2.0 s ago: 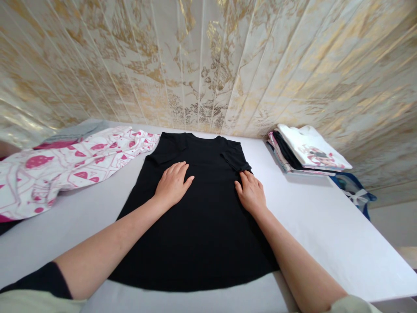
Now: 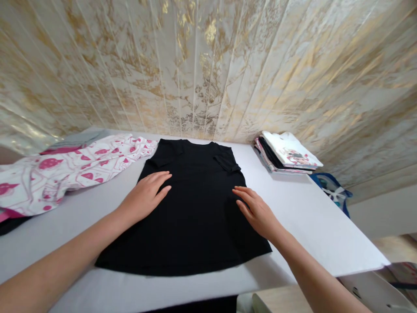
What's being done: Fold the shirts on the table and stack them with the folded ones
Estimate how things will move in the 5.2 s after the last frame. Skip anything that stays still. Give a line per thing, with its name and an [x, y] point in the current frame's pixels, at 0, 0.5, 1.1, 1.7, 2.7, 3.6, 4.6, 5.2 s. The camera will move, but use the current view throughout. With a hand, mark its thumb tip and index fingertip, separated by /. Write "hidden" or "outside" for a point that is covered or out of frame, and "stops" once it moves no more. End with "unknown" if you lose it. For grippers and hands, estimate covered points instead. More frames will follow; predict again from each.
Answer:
black T-shirt: [190, 200] [190, 200] [190, 200] [190, 200] [190, 200] [192, 192] stops
left hand: [171, 186]/[173, 176] [187, 156]/[189, 152] [210, 158]/[209, 153] [208, 174]/[209, 167] [206, 177]/[209, 169] stops
right hand: [237, 201]/[230, 192] [214, 179]/[212, 178] [211, 181]/[207, 176] [211, 181]/[205, 175] [238, 163]/[233, 162] [229, 150]/[230, 145] [235, 148]/[229, 146] [230, 150]/[226, 146]

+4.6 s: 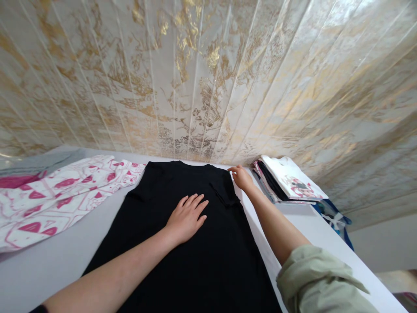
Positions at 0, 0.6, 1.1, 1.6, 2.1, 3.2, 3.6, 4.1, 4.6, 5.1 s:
black T-shirt: [184, 230] [184, 229] [184, 231] [182, 231] [180, 231] [183, 220] [181, 220] [181, 221] [181, 223] [179, 225]
right hand: [235, 174]/[228, 171] [230, 177]/[225, 172] [226, 202]/[220, 195] [256, 191]/[257, 189] [250, 201]/[247, 202] [246, 205]/[242, 205] [246, 199]/[241, 195] [251, 202]/[246, 200] [256, 199]/[251, 196] [247, 184]/[248, 183]

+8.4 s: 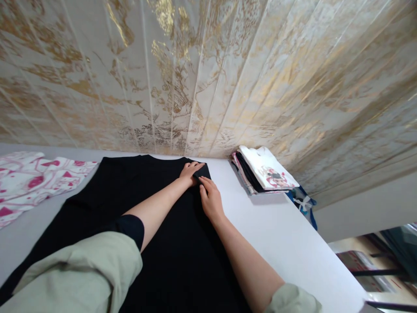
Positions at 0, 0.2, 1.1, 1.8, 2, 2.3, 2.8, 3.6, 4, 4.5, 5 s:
right hand: [202, 187]/[197, 179] [196, 194]/[194, 186] [218, 192]/[212, 185] [224, 200]/[219, 202] [229, 191]/[223, 191] [220, 195]/[212, 195] [218, 196]/[212, 195] [221, 197]/[215, 197] [215, 200]/[209, 197] [212, 199]/[208, 196] [219, 203]/[215, 204]

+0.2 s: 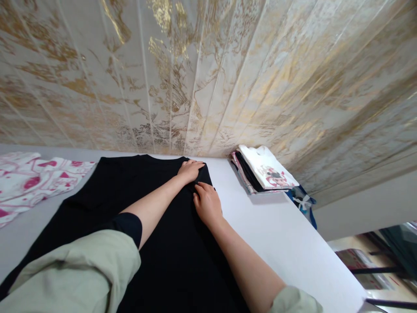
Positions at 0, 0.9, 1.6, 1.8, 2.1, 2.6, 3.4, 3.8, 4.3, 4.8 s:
right hand: [196, 193]/[194, 184] [218, 191]/[212, 184] [224, 198]/[219, 201] [229, 189]/[222, 190] [220, 194]/[212, 194] [218, 195]/[212, 194] [220, 195]/[215, 196] [215, 198]/[209, 196] [212, 198]/[208, 195] [219, 201]/[215, 203]

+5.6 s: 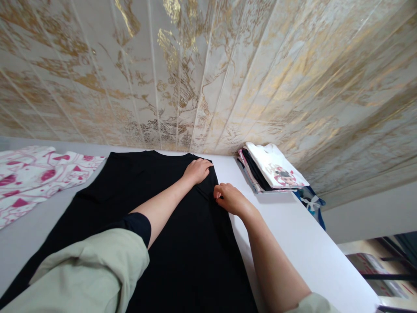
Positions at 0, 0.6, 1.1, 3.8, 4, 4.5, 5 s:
black T-shirt: [151, 226] [152, 232] [155, 237] [159, 259] [159, 259] [147, 257] [132, 256]
left hand: [208, 168]/[214, 166] [203, 180]/[203, 179] [195, 182]/[199, 184] [194, 215]/[196, 196] [123, 205]/[136, 186] [79, 199]/[79, 198] [71, 202]/[75, 197]
right hand: [221, 199]/[216, 200] [221, 202]/[217, 204] [222, 202]/[216, 204] [291, 267]/[258, 260] [200, 191]/[197, 185] [190, 197]/[190, 185] [127, 171]/[134, 165]

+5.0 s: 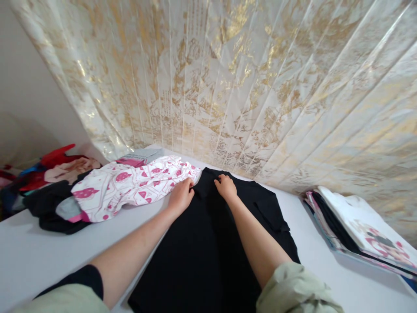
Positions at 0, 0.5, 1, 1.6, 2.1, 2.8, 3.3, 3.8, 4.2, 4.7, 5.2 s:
left hand: [190, 190]/[193, 188] [190, 190]/[192, 188] [189, 191]/[192, 189] [189, 188]/[194, 191] [201, 194]/[205, 190] [198, 194]/[205, 191] [200, 188]/[200, 189] [200, 188]/[200, 188] [204, 194]/[203, 190] [205, 200]/[204, 195] [206, 200]/[203, 196]
right hand: [216, 181]/[218, 177] [220, 185]/[221, 183] [200, 179]/[204, 171] [209, 185]/[207, 178] [209, 198]/[207, 188] [221, 195]/[218, 185] [223, 195]/[219, 184] [217, 194]/[215, 190] [225, 188]/[220, 188] [226, 190]/[223, 189] [218, 193]/[215, 189]

